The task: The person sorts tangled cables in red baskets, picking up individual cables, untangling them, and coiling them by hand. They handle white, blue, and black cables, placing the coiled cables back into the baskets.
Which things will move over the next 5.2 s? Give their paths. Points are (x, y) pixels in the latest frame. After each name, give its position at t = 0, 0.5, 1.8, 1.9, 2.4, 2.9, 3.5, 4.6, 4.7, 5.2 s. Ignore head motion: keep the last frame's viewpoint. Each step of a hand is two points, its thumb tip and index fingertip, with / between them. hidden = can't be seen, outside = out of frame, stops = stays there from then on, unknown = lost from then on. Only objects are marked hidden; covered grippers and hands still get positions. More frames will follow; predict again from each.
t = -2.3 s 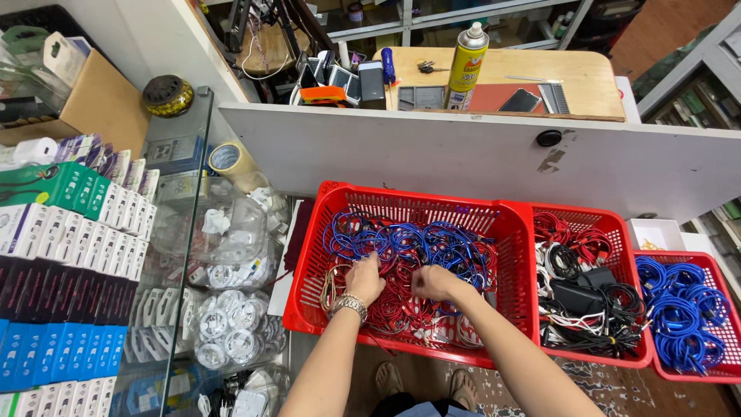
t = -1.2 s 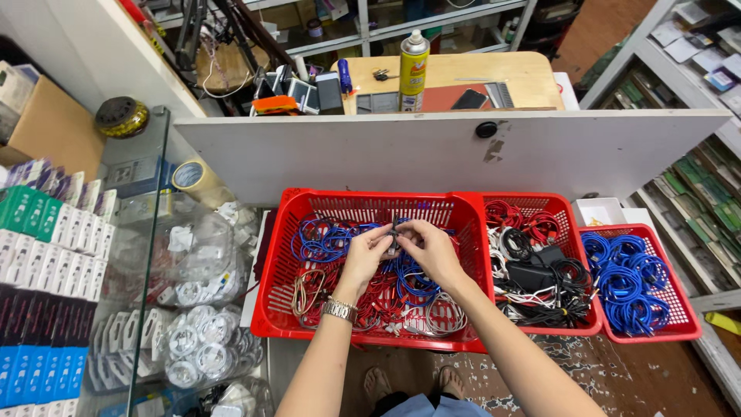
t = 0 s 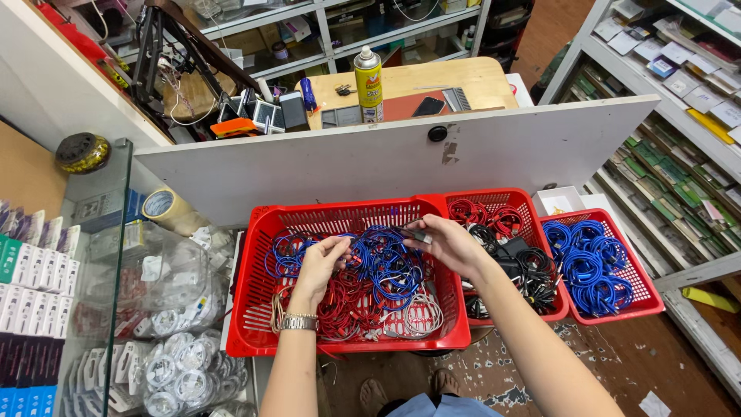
bunch of short black USB cables: (376, 239) (427, 245) (440, 229) (433, 232) (495, 217) (464, 204) (451, 217) (412, 210) (402, 214) (357, 232)
left hand: (346, 241)/(352, 242) (433, 251)/(438, 242) (446, 226)/(445, 227) (439, 227)/(438, 228) (499, 224)/(499, 209) (460, 201)/(472, 202) (450, 202)/(458, 205) (400, 217)/(407, 233) (395, 226)/(399, 241) (349, 222)/(362, 223)
right hand: (428, 215)/(423, 229) (428, 238)/(426, 249) (523, 266)/(526, 257) (526, 250)/(530, 241) (505, 223)/(497, 224) (536, 252)/(543, 245) (530, 237)/(532, 225) (417, 200)/(402, 202) (403, 205)/(392, 207) (364, 232)/(363, 240)

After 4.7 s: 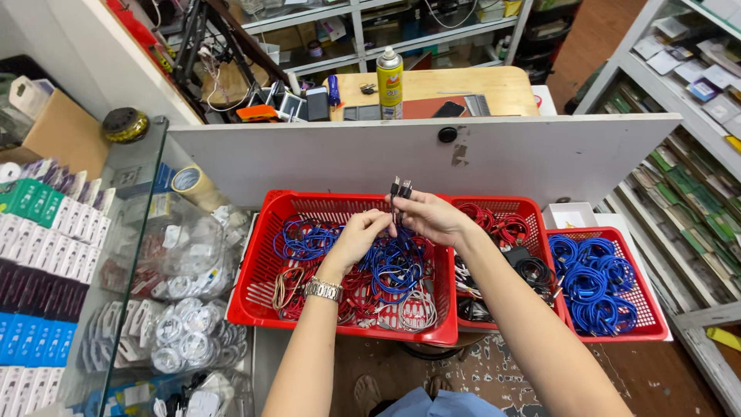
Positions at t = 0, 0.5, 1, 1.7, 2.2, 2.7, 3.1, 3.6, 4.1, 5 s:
bunch of short black USB cables: (397, 206) (355, 221) (330, 245) (325, 207) (286, 220) (260, 222) (318, 229) (298, 211) (321, 219) (273, 242)
left hand: (389, 217)/(392, 232) (348, 211)/(361, 213) (324, 238)/(331, 241) (330, 199)/(337, 200) (271, 202)/(276, 204) (268, 215)/(268, 225) (323, 217)/(338, 223) (294, 195)/(305, 195) (325, 216)/(334, 233) (258, 221)/(267, 223)
right hand: (399, 198)/(389, 199) (360, 220)/(359, 228) (362, 177)/(355, 187) (346, 234)/(343, 204) (352, 228)/(359, 245) (374, 240)/(373, 236) (364, 194)/(356, 192) (356, 248)/(346, 247) (367, 211)/(357, 219) (308, 266)/(310, 264)

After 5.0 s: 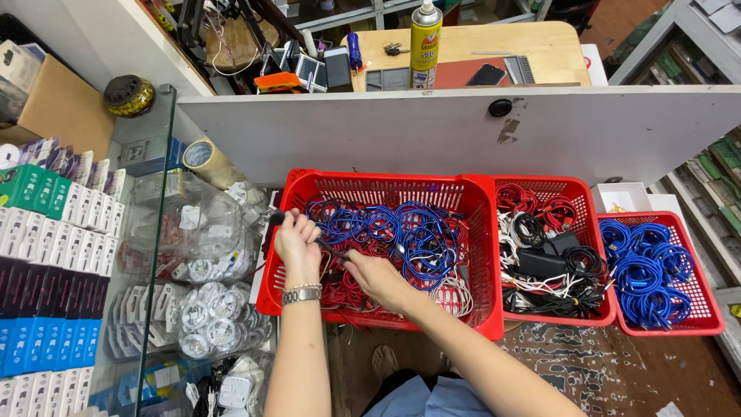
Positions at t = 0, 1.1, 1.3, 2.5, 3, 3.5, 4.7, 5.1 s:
bunch of short black USB cables: (303, 234) (307, 208) (317, 210) (350, 204) (399, 202) (297, 194) (348, 225) (371, 226)
left hand: (285, 209)/(295, 211) (313, 202)/(322, 208) (325, 202)/(334, 209) (348, 191)/(361, 190) (401, 192)/(420, 187) (292, 180)/(311, 185) (359, 220)/(371, 223) (383, 224)/(393, 228)
right hand: (345, 264)/(345, 259) (459, 243)/(459, 239) (457, 250)/(462, 246) (432, 219)/(433, 228) (405, 202)/(409, 216) (434, 229)/(436, 229) (443, 254)/(439, 240) (453, 243)/(457, 233)

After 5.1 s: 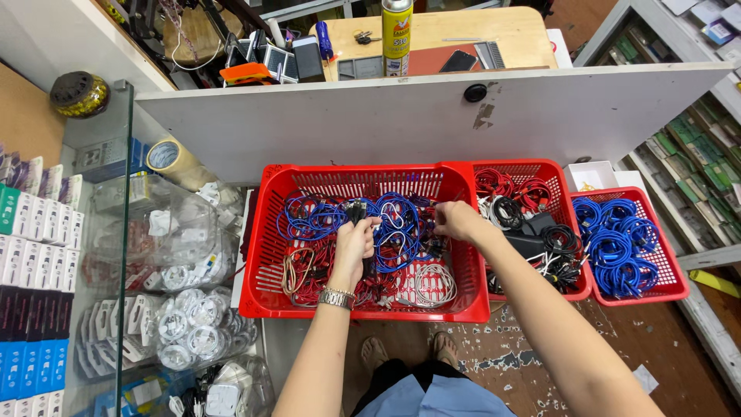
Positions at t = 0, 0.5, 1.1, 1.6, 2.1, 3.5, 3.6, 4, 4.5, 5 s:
bunch of short black USB cables: (357, 222) (360, 232) (397, 218) (371, 217) (410, 210) (355, 196) (377, 199) (396, 189) (353, 211) (328, 216)
left hand: (369, 220)/(380, 224) (375, 226)/(385, 230) (409, 207)/(404, 224) (381, 200)/(378, 217) (423, 208)/(413, 223) (357, 187)/(376, 189) (381, 189)/(397, 192) (398, 182)/(407, 193) (320, 178)/(329, 180) (346, 207)/(340, 226)
right hand: (440, 234)/(443, 224) (438, 221)/(438, 213) (422, 226)/(421, 215) (422, 261)/(427, 254) (436, 209)/(428, 205) (459, 189)/(446, 179) (416, 199)/(409, 188) (417, 178)/(405, 171) (400, 238)/(384, 242) (447, 252)/(444, 247)

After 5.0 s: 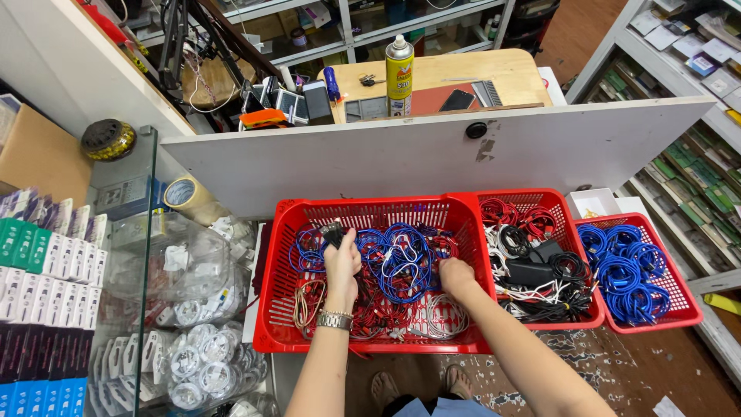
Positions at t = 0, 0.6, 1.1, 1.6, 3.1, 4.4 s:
bunch of short black USB cables: (336, 241) (396, 241) (414, 249) (406, 246) (375, 230) (321, 226)
left hand: (353, 231)/(347, 250) (415, 236)/(406, 248) (430, 246)/(434, 259) (418, 239)/(416, 249) (383, 221)/(393, 229) (331, 218)/(343, 218)
right hand: (449, 276)/(447, 271) (428, 237)/(430, 224) (460, 203)/(466, 205) (431, 240)/(427, 237) (394, 212)/(380, 208) (402, 248)/(398, 248)

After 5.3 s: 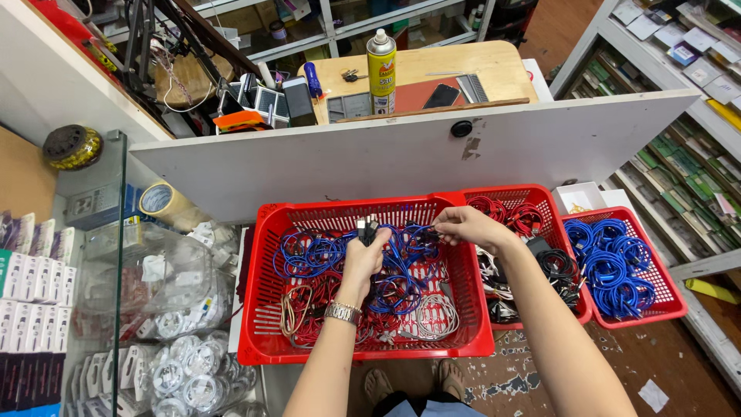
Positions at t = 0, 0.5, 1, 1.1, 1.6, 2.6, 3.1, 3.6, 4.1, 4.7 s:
bunch of short black USB cables: (367, 240) (354, 232) (324, 234) (343, 234) (375, 246) (376, 265) (384, 263) (390, 259) (382, 243) (376, 255)
left hand: (387, 233)/(390, 238) (378, 226)/(376, 229) (351, 219)/(352, 222) (364, 225)/(365, 230) (388, 237)/(385, 253) (383, 250)/(384, 256) (386, 249)/(396, 255) (390, 244)/(405, 251) (393, 238)/(391, 244) (399, 242)/(401, 253)
right hand: (436, 228)/(434, 230) (411, 260)/(409, 255) (405, 278)/(402, 271) (405, 254)/(400, 246) (405, 255)/(411, 247) (414, 295)/(411, 284) (429, 279)/(430, 273) (430, 252)/(433, 248) (430, 250)/(429, 256) (419, 243)/(412, 234)

